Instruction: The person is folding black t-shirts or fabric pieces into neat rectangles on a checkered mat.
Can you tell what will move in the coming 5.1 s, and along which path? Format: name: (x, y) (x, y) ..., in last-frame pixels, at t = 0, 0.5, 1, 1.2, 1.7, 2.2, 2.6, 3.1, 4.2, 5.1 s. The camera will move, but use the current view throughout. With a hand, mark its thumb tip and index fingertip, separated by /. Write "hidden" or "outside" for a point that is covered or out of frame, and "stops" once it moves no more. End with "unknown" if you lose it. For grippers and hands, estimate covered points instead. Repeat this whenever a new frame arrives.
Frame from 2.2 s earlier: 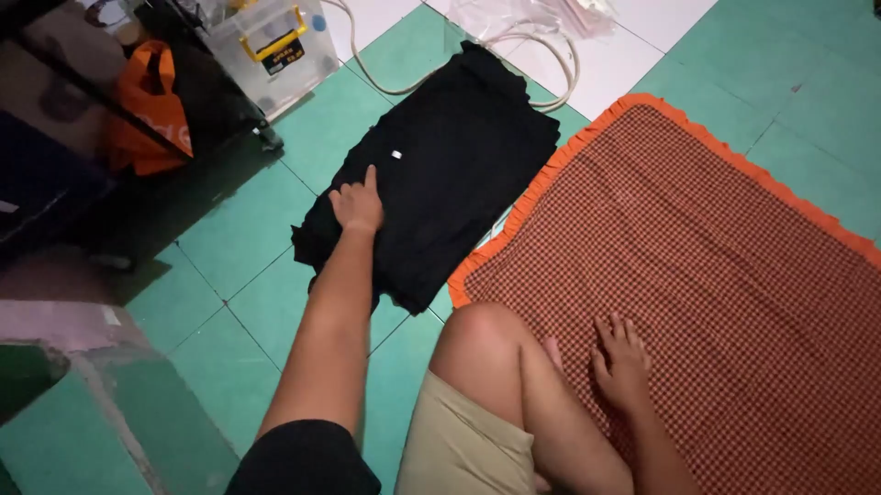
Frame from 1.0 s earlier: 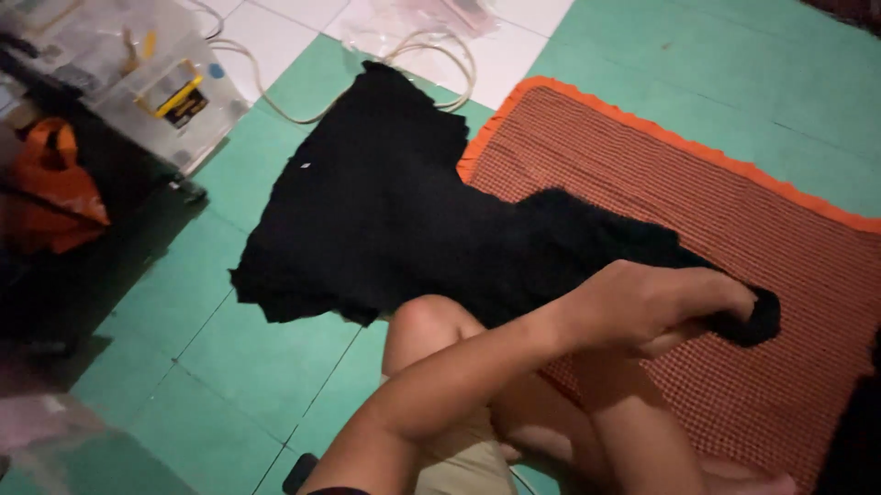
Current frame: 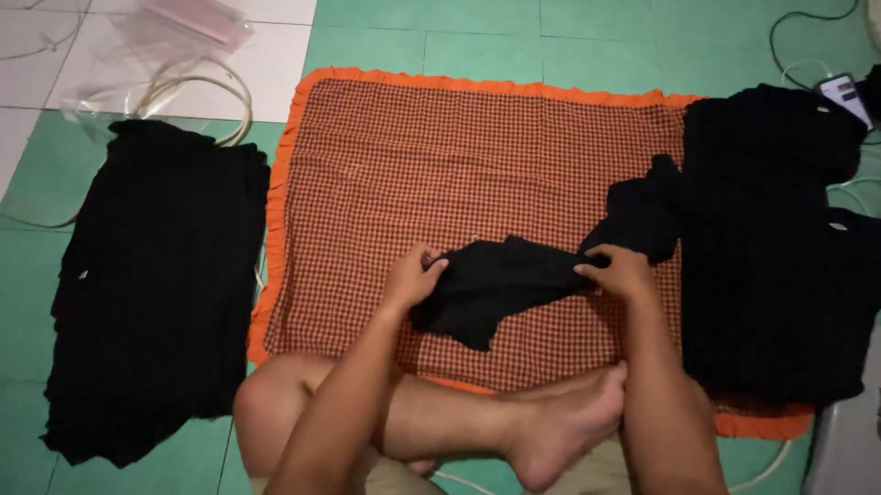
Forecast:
black t-shirt: (551, 275) (559, 277) (550, 271) (550, 275) (556, 269) (562, 265) (571, 273) (558, 268) (550, 260) (564, 274)
left hand: (445, 265)/(435, 261) (456, 279)/(455, 268) (448, 254)/(447, 245) (451, 279)/(449, 267) (450, 271)/(447, 267) (457, 264)/(457, 272) (467, 297)/(469, 307) (451, 298)/(446, 291) (435, 270)/(426, 250) (559, 247)/(566, 238)
right hand: (582, 270)/(590, 258) (554, 268)/(549, 248) (575, 255)/(580, 245) (560, 267)/(569, 240) (602, 233)/(596, 212) (628, 225)/(641, 190) (633, 207)/(659, 180) (586, 236)/(606, 212) (628, 243)/(645, 234) (570, 246)/(572, 201)

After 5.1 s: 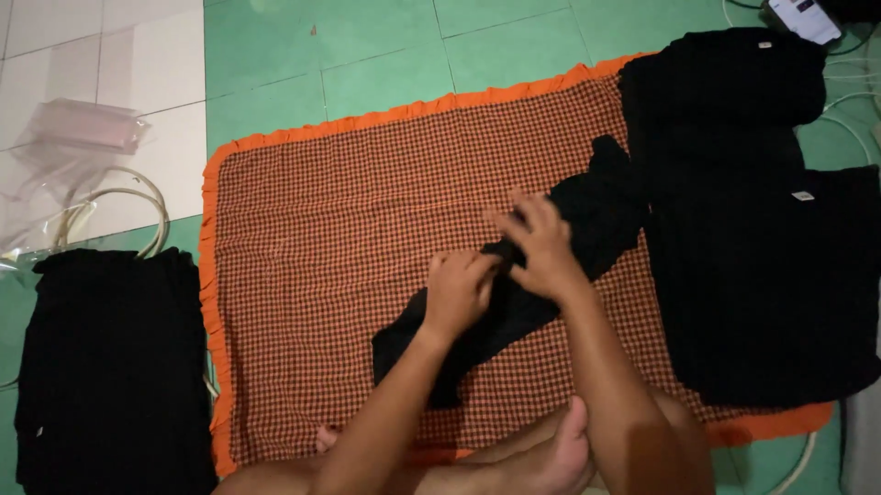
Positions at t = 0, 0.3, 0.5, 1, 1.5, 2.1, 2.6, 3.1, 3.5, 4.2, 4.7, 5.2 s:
black t-shirt: (516, 292) (512, 290) (518, 296) (522, 280) (563, 210) (518, 209) (512, 209) (518, 230) (494, 249) (431, 260) (441, 253) (454, 260)
left hand: (494, 272)/(499, 261) (445, 355)/(417, 306) (421, 320)/(413, 307) (438, 287)/(447, 302) (445, 154)/(440, 134) (418, 208)/(425, 179) (421, 210)/(410, 182) (423, 212)/(421, 188) (380, 234)/(378, 181) (292, 244)/(294, 197) (390, 370)/(381, 328) (378, 360)/(373, 349)
right hand: (508, 267)/(496, 220) (531, 261)/(518, 239) (541, 275)/(546, 254) (582, 257)/(581, 238) (676, 252)/(696, 232) (496, 298)/(538, 274) (511, 287)/(521, 285) (473, 339)/(474, 322) (427, 366)/(411, 335) (314, 383)/(305, 359) (544, 280)/(521, 241) (594, 315)/(594, 287)

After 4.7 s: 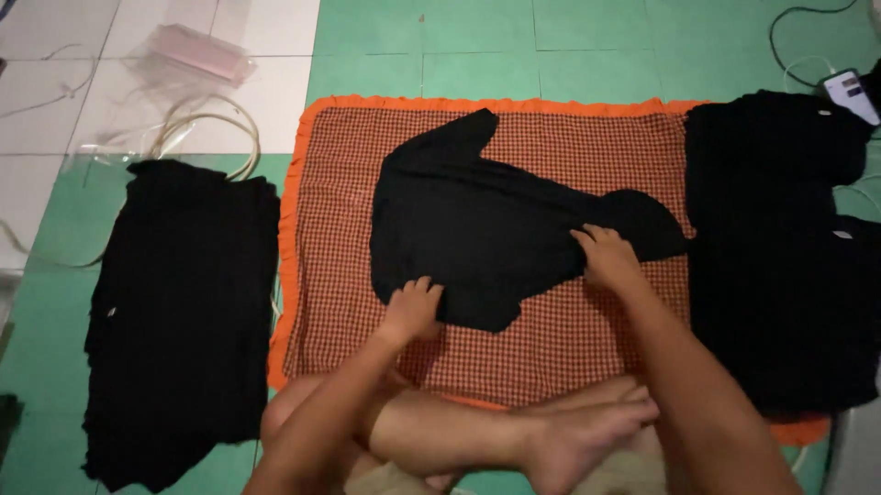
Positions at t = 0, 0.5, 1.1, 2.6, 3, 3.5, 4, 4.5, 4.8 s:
black t-shirt: (502, 231) (515, 238) (517, 259) (510, 259) (513, 261) (509, 260) (503, 248) stops
left hand: (440, 327)/(435, 289) (430, 316)/(427, 305) (397, 356)/(399, 352) (399, 305)/(381, 288) (376, 301)/(366, 294) (372, 298)/(367, 295) (366, 301)/(362, 301) (368, 299)/(365, 296) (373, 280)/(362, 292)
right hand: (590, 269)/(574, 233) (629, 307)/(631, 284) (645, 315)/(657, 324) (662, 322)/(696, 309) (665, 317)/(692, 307) (474, 219)/(474, 200) (398, 189)/(380, 185) (394, 197)/(380, 188) (400, 193)/(392, 185)

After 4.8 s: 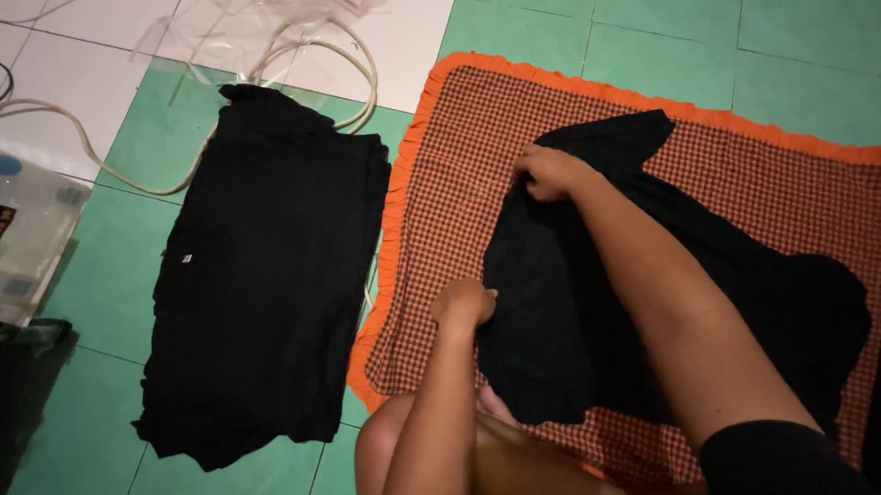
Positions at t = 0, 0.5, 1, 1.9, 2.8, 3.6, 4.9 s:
black t-shirt: (655, 289) (655, 289) (656, 287) (625, 269) (613, 275) (626, 296) (613, 293)
left hand: (492, 292)/(470, 298) (489, 305)/(471, 301) (473, 313)/(470, 306) (444, 286)/(434, 285) (541, 379)/(527, 374) (547, 390)/(533, 374) (506, 400)/(498, 383)
right hand: (528, 189)/(518, 176) (541, 161)/(531, 155) (545, 153)/(543, 145) (492, 156)/(486, 130) (756, 395)/(791, 396) (756, 416)/(783, 411) (782, 440)/(801, 432)

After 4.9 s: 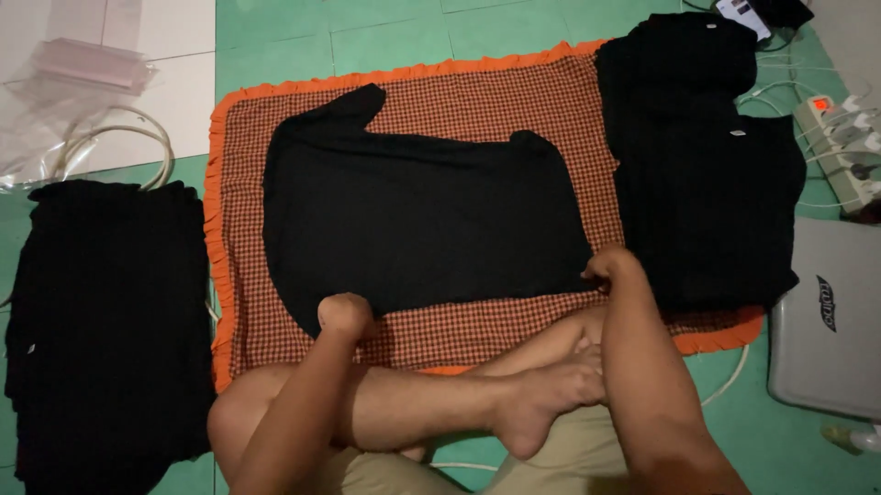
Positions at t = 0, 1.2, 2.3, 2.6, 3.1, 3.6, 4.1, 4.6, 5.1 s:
left hand: (359, 332)/(352, 324) (523, 130)/(528, 129) (536, 110)/(548, 95) (493, 132)/(494, 113) (406, 106)/(406, 84) (334, 114)/(326, 108) (413, 128)/(412, 119) (439, 139)/(432, 128) (435, 135)/(431, 122)
right hand: (585, 279)/(601, 269) (543, 248)/(551, 246) (540, 249)/(551, 248) (540, 250)/(550, 249) (538, 252)/(549, 252) (542, 255)/(552, 256) (547, 249)/(559, 254) (510, 160)/(509, 154) (501, 128)/(504, 120)

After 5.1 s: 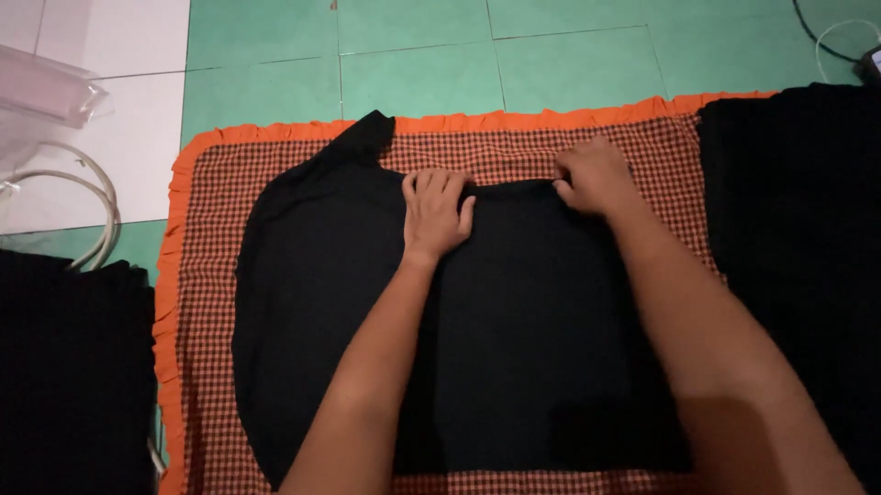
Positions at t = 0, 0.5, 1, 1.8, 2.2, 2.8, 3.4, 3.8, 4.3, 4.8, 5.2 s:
black t-shirt: (447, 325) (451, 321) (450, 320) (453, 316) (450, 313) (445, 313) (444, 317) (434, 324) (434, 324) (428, 323) (437, 327)
left hand: (472, 198)/(467, 180) (458, 193)/(454, 180) (445, 190)/(446, 175) (384, 159)/(372, 154) (421, 205)/(391, 165) (296, 187)/(283, 164) (281, 177)/(277, 177) (366, 226)/(340, 183) (380, 282)/(361, 272) (396, 451)/(377, 421) (386, 443)/(379, 406)
right hand: (559, 185)/(564, 173) (581, 183)/(603, 175) (616, 170)/(624, 167) (629, 163)/(613, 165) (586, 191)/(591, 161) (570, 206)/(583, 163) (577, 207)/(592, 161) (578, 201)/(591, 154) (564, 317)/(576, 282) (646, 384)/(667, 379) (672, 421)/(677, 411)

